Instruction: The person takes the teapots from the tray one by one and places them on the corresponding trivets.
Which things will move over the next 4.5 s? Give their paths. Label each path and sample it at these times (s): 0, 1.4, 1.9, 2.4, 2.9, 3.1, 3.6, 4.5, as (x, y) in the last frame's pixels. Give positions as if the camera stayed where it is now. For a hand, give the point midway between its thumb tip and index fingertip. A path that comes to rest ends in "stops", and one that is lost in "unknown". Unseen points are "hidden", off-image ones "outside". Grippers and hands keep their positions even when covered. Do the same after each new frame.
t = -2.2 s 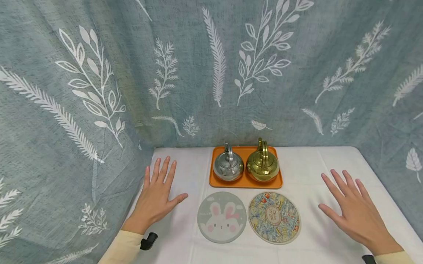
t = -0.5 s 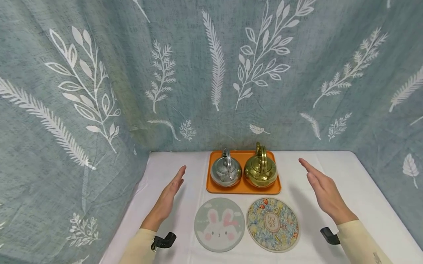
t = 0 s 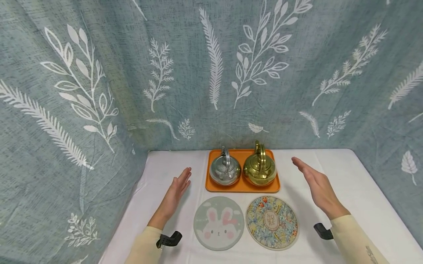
left hand: (176, 171) (183, 175) (183, 177) stops
right hand: (287, 163) (269, 155) (263, 151) (260, 149) (257, 147) (253, 150) (250, 153) (252, 153)

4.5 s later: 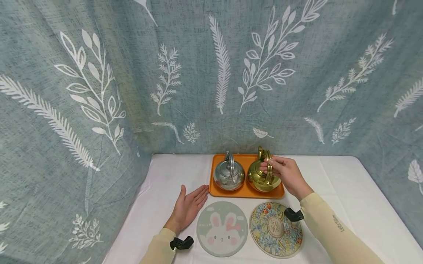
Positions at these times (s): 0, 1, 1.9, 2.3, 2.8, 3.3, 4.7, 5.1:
gold teapot: (264, 175) (267, 176) (269, 178) (270, 179) (270, 182) (274, 185) (278, 195) (278, 200)
right hand: (257, 158) (259, 159) (262, 162) (263, 163) (264, 166) (267, 169) (273, 180) (273, 186)

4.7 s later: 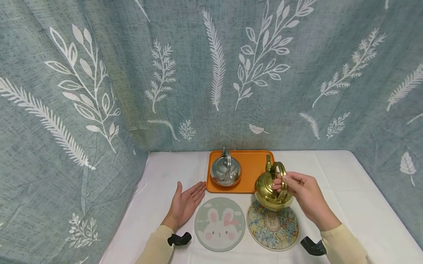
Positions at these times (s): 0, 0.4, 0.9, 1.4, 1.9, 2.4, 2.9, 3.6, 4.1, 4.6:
gold teapot: (274, 190) (273, 195) (276, 202) (278, 208) (279, 212) (279, 216) (278, 216) (276, 218) stops
right hand: (269, 175) (269, 181) (270, 188) (273, 194) (275, 198) (275, 204) (274, 204) (270, 206) (271, 204) (281, 193)

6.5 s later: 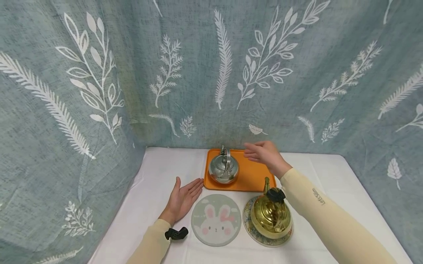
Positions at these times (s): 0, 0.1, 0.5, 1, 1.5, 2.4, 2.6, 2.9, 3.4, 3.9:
right hand: (236, 145) (235, 145) (229, 147) (222, 150) (220, 151) (214, 154) (214, 154) (214, 153) (215, 152) (217, 151)

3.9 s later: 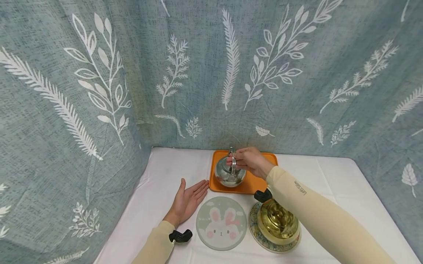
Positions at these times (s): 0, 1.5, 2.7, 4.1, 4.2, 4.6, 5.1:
silver teapot: (231, 171) (230, 174) (227, 181) (225, 190) (225, 191) (224, 195) (224, 200)
right hand: (223, 152) (220, 155) (220, 163) (217, 172) (217, 172) (216, 176) (215, 181)

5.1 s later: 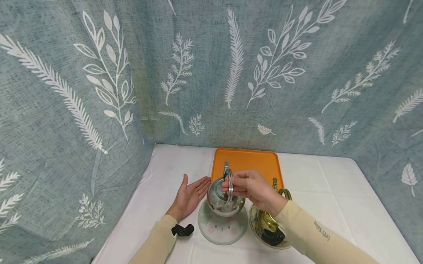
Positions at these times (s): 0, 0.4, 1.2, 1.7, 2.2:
silver teapot: (226, 197) (225, 200) (222, 209) (221, 213) (222, 213)
right hand: (218, 178) (217, 181) (212, 191) (211, 195) (211, 197)

